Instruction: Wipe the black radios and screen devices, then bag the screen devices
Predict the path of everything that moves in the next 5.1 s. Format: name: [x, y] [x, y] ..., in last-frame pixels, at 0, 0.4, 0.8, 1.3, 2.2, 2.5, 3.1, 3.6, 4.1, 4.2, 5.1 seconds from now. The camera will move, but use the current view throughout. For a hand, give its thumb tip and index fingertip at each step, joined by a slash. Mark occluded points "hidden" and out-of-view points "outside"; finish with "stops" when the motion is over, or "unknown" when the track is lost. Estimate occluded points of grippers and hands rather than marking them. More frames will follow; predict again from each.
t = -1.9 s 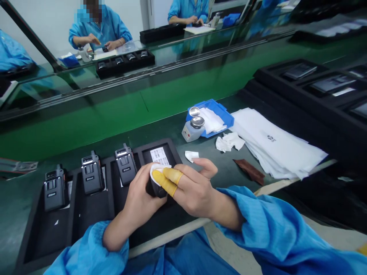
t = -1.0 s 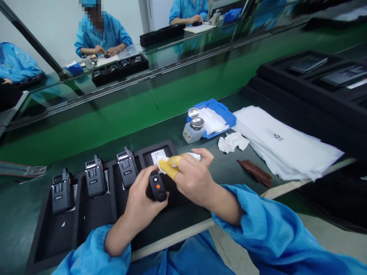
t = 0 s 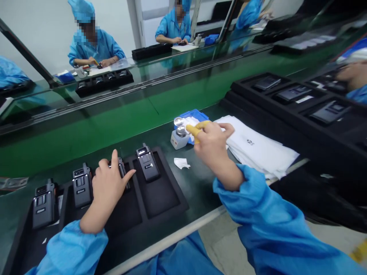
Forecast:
black radio with belt clip: [120, 170] [111, 175] [113, 203] [117, 209] [119, 204] [120, 205] [120, 207] [120, 203] [117, 202] [116, 188] [113, 174]
small folded white wipe: [189, 128] [178, 128] [120, 181] [109, 199] [111, 188] [112, 189] [107, 200] [120, 185] [128, 188] [136, 184] [140, 183]
left hand: [131, 167]/[114, 150] [119, 179]/[95, 160] [119, 210]/[114, 187] [121, 212]/[118, 190] [121, 211]/[117, 189] [121, 211]/[119, 189] [121, 212]/[117, 190] [120, 210]/[117, 188] [121, 204]/[115, 182] [122, 192]/[108, 169] [91, 178]/[71, 167]
right hand: [198, 137]/[186, 134] [189, 137]/[180, 136] [140, 181]/[117, 182] [121, 199]/[119, 207] [124, 191]/[119, 198] [122, 196]/[123, 204] [121, 196]/[113, 207] [132, 183]/[122, 191] [145, 189]/[133, 192] [151, 189]/[139, 190] [151, 186]/[139, 187]

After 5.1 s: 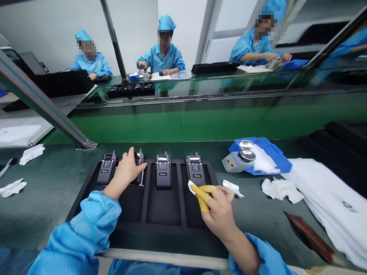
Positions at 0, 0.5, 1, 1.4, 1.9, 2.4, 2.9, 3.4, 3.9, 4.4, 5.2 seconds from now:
black radio with belt clip: [138, 167] [132, 186] [135, 193] [133, 192] [137, 190] [135, 189] [134, 193] [139, 191] [139, 192] [137, 192] [132, 163]
small folded white wipe: [192, 187] [148, 174] [132, 181] [128, 181] [143, 172] [137, 175] [129, 178] [145, 174] [145, 174] [152, 180] [166, 189]
left hand: [143, 163]/[131, 148] [136, 193]/[137, 172] [134, 197]/[138, 177] [135, 196]/[138, 177] [136, 194]/[138, 174] [137, 191]/[138, 174] [138, 192]/[139, 178] [137, 194]/[139, 177] [138, 194]/[140, 176] [140, 193]/[132, 165] [119, 161]/[106, 150]
right hand: [203, 195]/[191, 191] [163, 178]/[148, 174] [144, 183]/[133, 188] [144, 183]/[133, 186] [153, 179]/[146, 184] [145, 187]/[141, 198] [142, 183]/[134, 184] [153, 181]/[146, 183] [154, 179]/[144, 178] [167, 185]/[156, 186] [180, 199]/[170, 198]

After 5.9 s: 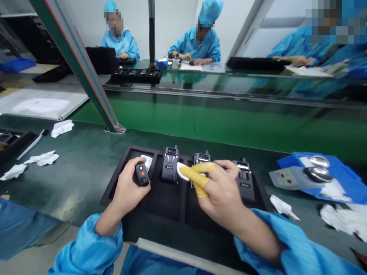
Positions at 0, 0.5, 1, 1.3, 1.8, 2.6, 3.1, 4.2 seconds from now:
small folded white wipe: [182, 170] [142, 167] [146, 160] [135, 167] [142, 161] [145, 155] [146, 155] [151, 165]
right hand: [198, 176]/[183, 173] [155, 169]/[145, 171] [160, 162]/[144, 163] [150, 167]/[137, 172] [157, 163]/[139, 165] [154, 159]/[146, 163] [156, 159]/[148, 163] [158, 167]/[154, 175]

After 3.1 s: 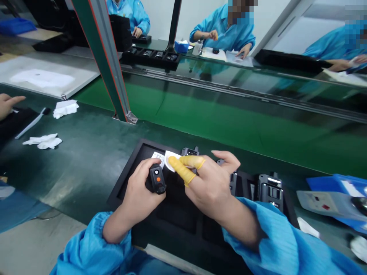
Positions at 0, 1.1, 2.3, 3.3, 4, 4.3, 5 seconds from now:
black radio with belt clip: [157, 178] [153, 178] [149, 155] [154, 155] stops
small folded white wipe: [170, 160] [174, 172] [228, 206] outside [331, 192] [311, 188] [297, 185]
left hand: [158, 184]/[160, 163] [159, 184]/[160, 164] [164, 157]/[149, 137] [257, 246]/[263, 230] outside/[293, 242] outside/[300, 246] outside/[298, 247]
right hand: [184, 168]/[171, 170] [185, 178]/[176, 183] [251, 215]/[233, 209] outside unknown

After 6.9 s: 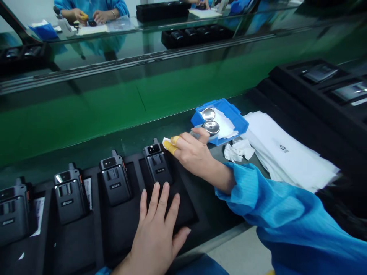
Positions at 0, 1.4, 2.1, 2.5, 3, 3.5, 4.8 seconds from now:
small folded white wipe: [166, 143] [163, 169] [208, 126] [116, 157] [113, 162] [118, 157] [104, 165]
left hand: [183, 221]/[178, 195] [183, 222]/[178, 195] [151, 242]/[151, 216] [133, 230]/[131, 205] stops
right hand: [173, 145]/[172, 150] [170, 175]/[167, 177] [217, 132]/[214, 140] [127, 158]/[120, 162] [117, 165]/[119, 166] [122, 158]/[126, 161] [107, 167]/[109, 168]

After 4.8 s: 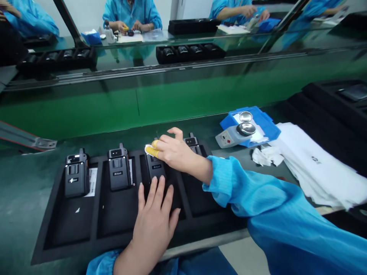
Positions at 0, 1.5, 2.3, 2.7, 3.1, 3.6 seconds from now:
small folded white wipe: [149, 149] [160, 166] [171, 161] [160, 150] [158, 140] [157, 160]
right hand: [153, 151]/[151, 152] [165, 170]/[163, 171] [179, 165]/[176, 171] [163, 151]/[162, 154] [160, 143]/[161, 149] [163, 159]/[161, 164]

